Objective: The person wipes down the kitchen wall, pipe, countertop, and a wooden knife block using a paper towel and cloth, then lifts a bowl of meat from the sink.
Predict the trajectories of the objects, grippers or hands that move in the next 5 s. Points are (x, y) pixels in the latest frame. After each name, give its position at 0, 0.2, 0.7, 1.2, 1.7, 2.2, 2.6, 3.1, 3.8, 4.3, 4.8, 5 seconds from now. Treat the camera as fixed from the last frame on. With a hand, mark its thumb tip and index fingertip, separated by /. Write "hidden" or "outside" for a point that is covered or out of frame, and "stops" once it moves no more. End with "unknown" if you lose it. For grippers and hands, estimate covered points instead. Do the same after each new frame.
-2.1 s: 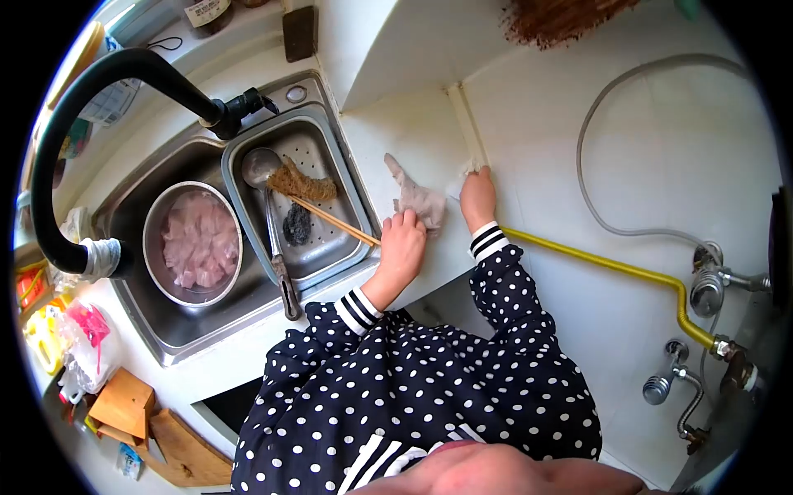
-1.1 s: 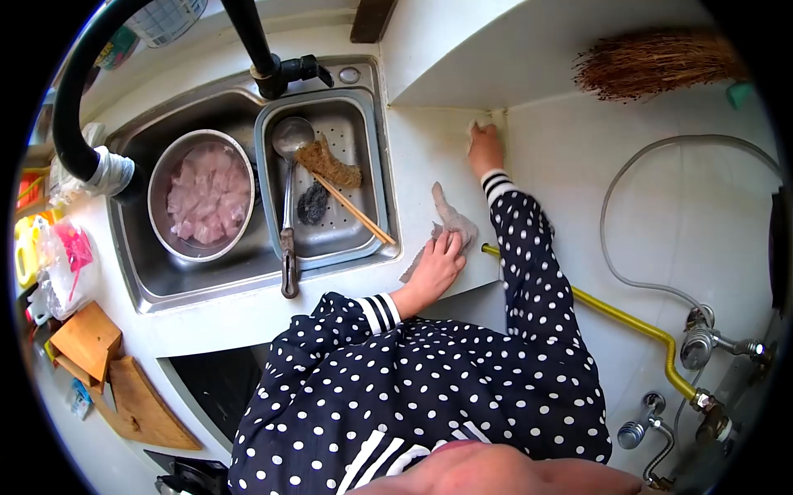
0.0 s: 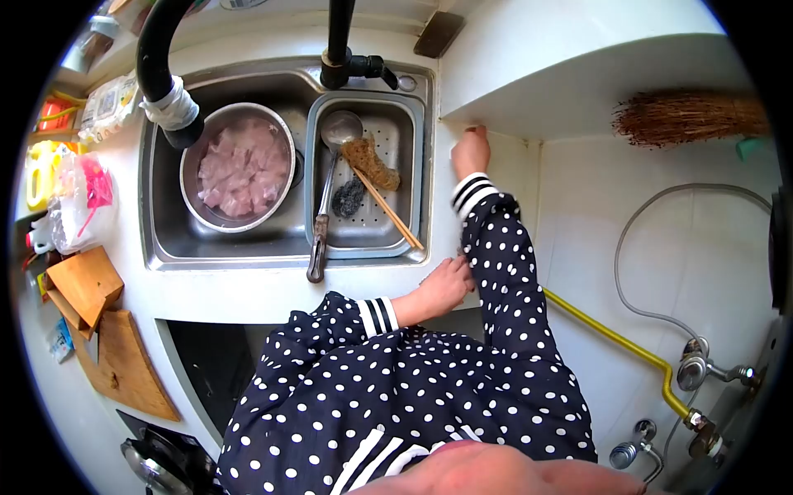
white paper towel: (457, 171) (445, 174) (483, 191) (488, 223) (477, 220) (473, 219) (471, 248) (452, 290) (452, 323) (369, 349) (361, 352) (305, 340)
beige cleaning cloth: (462, 252) (457, 269) (457, 269) (465, 270) (544, 280) (536, 310) (534, 334) (498, 217) (493, 219) (455, 285) (439, 277) (473, 278)
left hand: (460, 296)/(467, 283) (439, 229)/(442, 221) (483, 193)/(478, 180) (474, 218)/(483, 209) (463, 223)/(465, 216) (466, 223)/(464, 219) (464, 257)/(462, 253) (444, 297)/(446, 290) (443, 323)/(448, 318) (356, 349)/(360, 342) (345, 351)/(348, 345) (297, 343)/(295, 335)
right hand: (463, 139)/(464, 131) (451, 167)/(448, 158) (499, 198)/(494, 185) (468, 280)/(479, 263) (551, 296)/(558, 285) (546, 322)/(553, 308) (544, 342)/(550, 327) (513, 232)/(524, 221) (503, 261)/(513, 243) (454, 288)/(456, 278) (443, 282)/(447, 272) (450, 285)/(457, 279)

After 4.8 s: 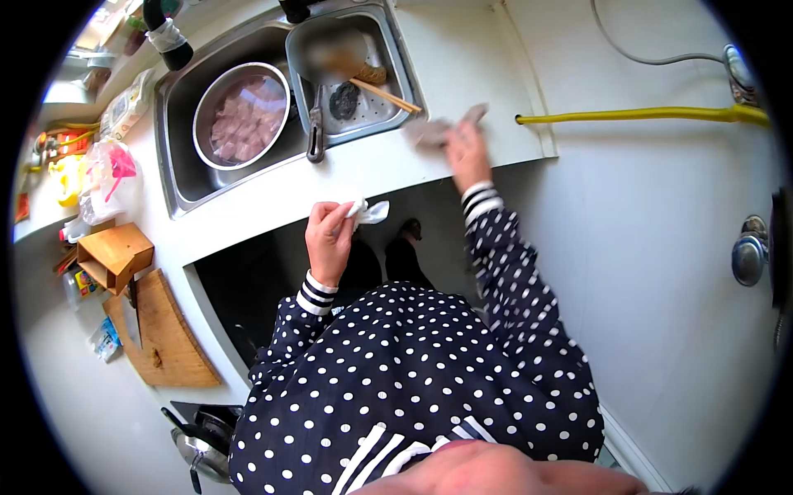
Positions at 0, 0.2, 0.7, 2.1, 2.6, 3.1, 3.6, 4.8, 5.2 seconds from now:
white paper towel: (367, 212) (304, 212) (276, 208) (413, 190) (395, 188) (411, 157) (407, 168) (451, 124) (544, 92)
beige cleaning cloth: (444, 131) (480, 122) (475, 139) (533, 135) (538, 140) (536, 132) (488, 132) (535, 138) (539, 154)
left hand: (349, 215)/(349, 202) (297, 216)/(292, 206) (269, 210)/(263, 201) (399, 187)/(399, 177) (381, 185)/(381, 176) (400, 162)/(403, 149) (395, 171)/(393, 159) (446, 132)/(447, 120) (536, 88)/(539, 86)
right hand: (452, 139)/(453, 128) (461, 141)/(467, 133) (455, 158)/(459, 152) (534, 147)/(536, 135) (537, 148)/(539, 140) (530, 148)/(536, 139) (463, 136)/(469, 123) (531, 154)/(535, 138) (542, 146)/(559, 122)

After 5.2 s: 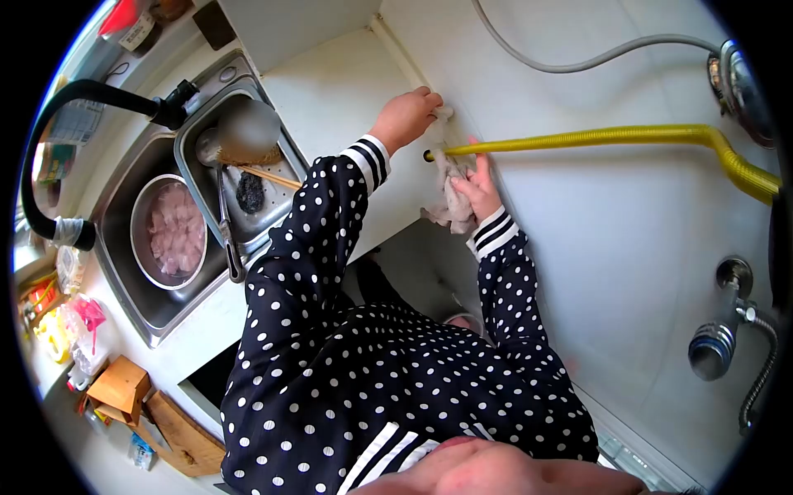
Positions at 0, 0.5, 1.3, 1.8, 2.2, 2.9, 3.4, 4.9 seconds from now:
white paper towel: (442, 115) (453, 139) (405, 115) (441, 149) (424, 148) (434, 160) (354, 191) (312, 254)
beige cleaning cloth: (451, 198) (455, 210) (462, 217) (462, 246) (454, 248) (452, 267) (425, 148) (400, 124)
left hand: (431, 115)/(435, 109) (441, 152)/(451, 152) (401, 128)/(405, 126) (439, 161)/(434, 151) (435, 160)/(423, 133) (442, 176)/(441, 178) (369, 213)/(368, 210) (320, 270)/(316, 266)
right hand: (454, 184)/(470, 144) (457, 198)/(468, 151) (461, 206)/(478, 161) (456, 235)/(455, 199) (451, 246)/(448, 214) (447, 260)/(444, 231) (419, 177)/(430, 152) (401, 141)/(402, 127)

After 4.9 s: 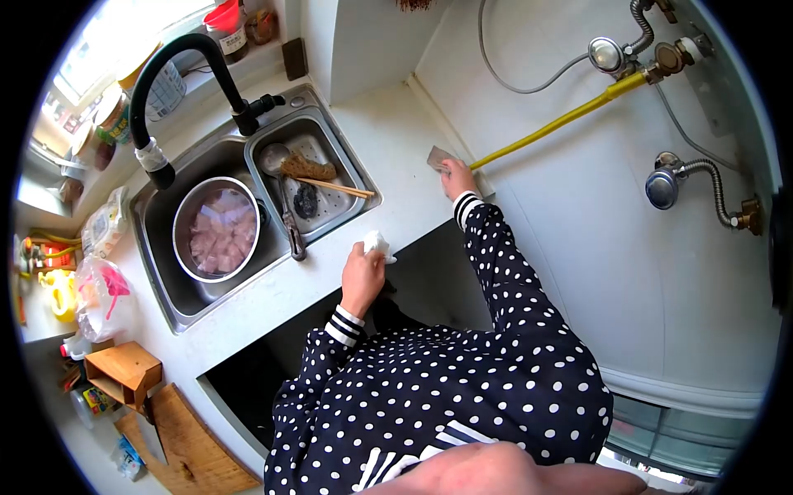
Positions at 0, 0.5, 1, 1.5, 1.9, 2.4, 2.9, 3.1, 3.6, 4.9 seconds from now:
white paper towel: (377, 246) (365, 256) (324, 277) (304, 299) (310, 291) (302, 280) (291, 299) (261, 306) (248, 333) (210, 385)
beige cleaning cloth: (441, 161) (398, 201) (419, 196) (409, 207) (404, 192) (371, 109) (370, 141) (415, 185) (394, 213) (300, 255)
left hand: (382, 260)/(379, 258) (368, 273)/(366, 268) (334, 294)/(331, 291) (313, 313)/(310, 309) (318, 305)/(315, 300) (314, 294)/(311, 289) (297, 308)/(294, 303) (269, 315)/(266, 311) (256, 341)/(252, 336) (216, 388)/(214, 384)
right hand: (441, 173)/(442, 163) (401, 212)/(396, 205) (418, 207)/(415, 201) (412, 214)/(411, 211) (404, 184)/(407, 174) (368, 126)/(366, 116) (375, 150)/(374, 143) (408, 199)/(410, 190) (394, 227)/(394, 224) (302, 273)/(296, 265)

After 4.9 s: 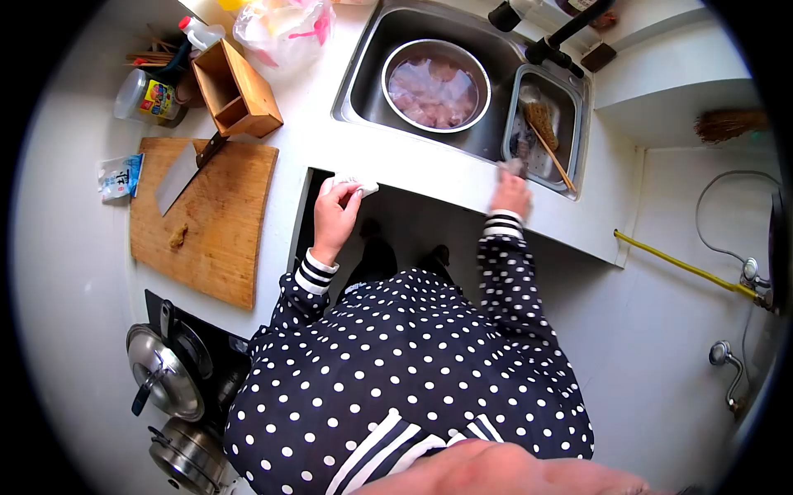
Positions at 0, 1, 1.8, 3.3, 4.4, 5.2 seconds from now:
white paper towel: (356, 186) (275, 219) (282, 195) (386, 193) (480, 194) (469, 214)
beige cleaning cloth: (512, 172) (299, 125) (318, 77) (462, 164) (562, 209) (559, 224)
metal ladle with wooden handle: (520, 139) (549, 142) stops
left hand: (361, 193)/(361, 188) (284, 230)/(283, 226) (285, 199)/(284, 194) (368, 178)/(379, 174) (473, 180)/(481, 181) (250, 82)/(225, 83)
right hand: (499, 185)/(500, 175) (305, 148)/(302, 128) (324, 97)/(320, 87) (452, 188)/(453, 172) (547, 217)/(562, 210) (467, 217)/(467, 206)

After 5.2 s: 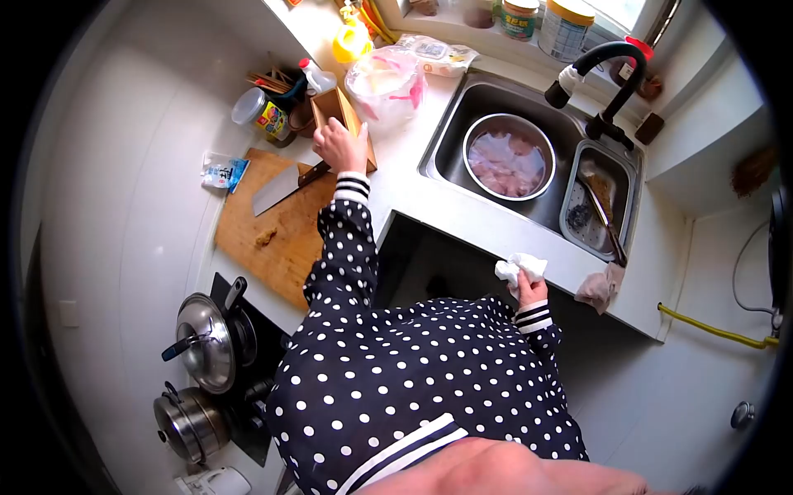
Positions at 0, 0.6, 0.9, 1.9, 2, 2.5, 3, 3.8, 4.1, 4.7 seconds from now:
white paper towel: (520, 269) (495, 191) (484, 187) (467, 187) (470, 185) (468, 210) (492, 216) (491, 221) (494, 213) (535, 241)
wooden knife block: (341, 126) (416, 163) (448, 185) (464, 198) (456, 195) (449, 180) (443, 192) (451, 197) (469, 203) (500, 207)
left hand: (359, 127)/(339, 123) (398, 163)/(399, 172) (445, 195)/(440, 207) (447, 203)/(447, 212) (448, 204)/(447, 214) (437, 191)/(444, 207) (441, 202)/(441, 214) (447, 207)/(447, 218) (474, 220)/(468, 228) (508, 238)/(503, 234)
right hand: (518, 270)/(520, 262) (491, 206)/(495, 187) (483, 203)/(481, 183) (463, 208)/(460, 185) (471, 208)/(465, 187) (465, 224)/(461, 211) (486, 233)/(484, 211) (492, 239)/(489, 216) (505, 233)/(505, 209) (544, 246)/(544, 232)

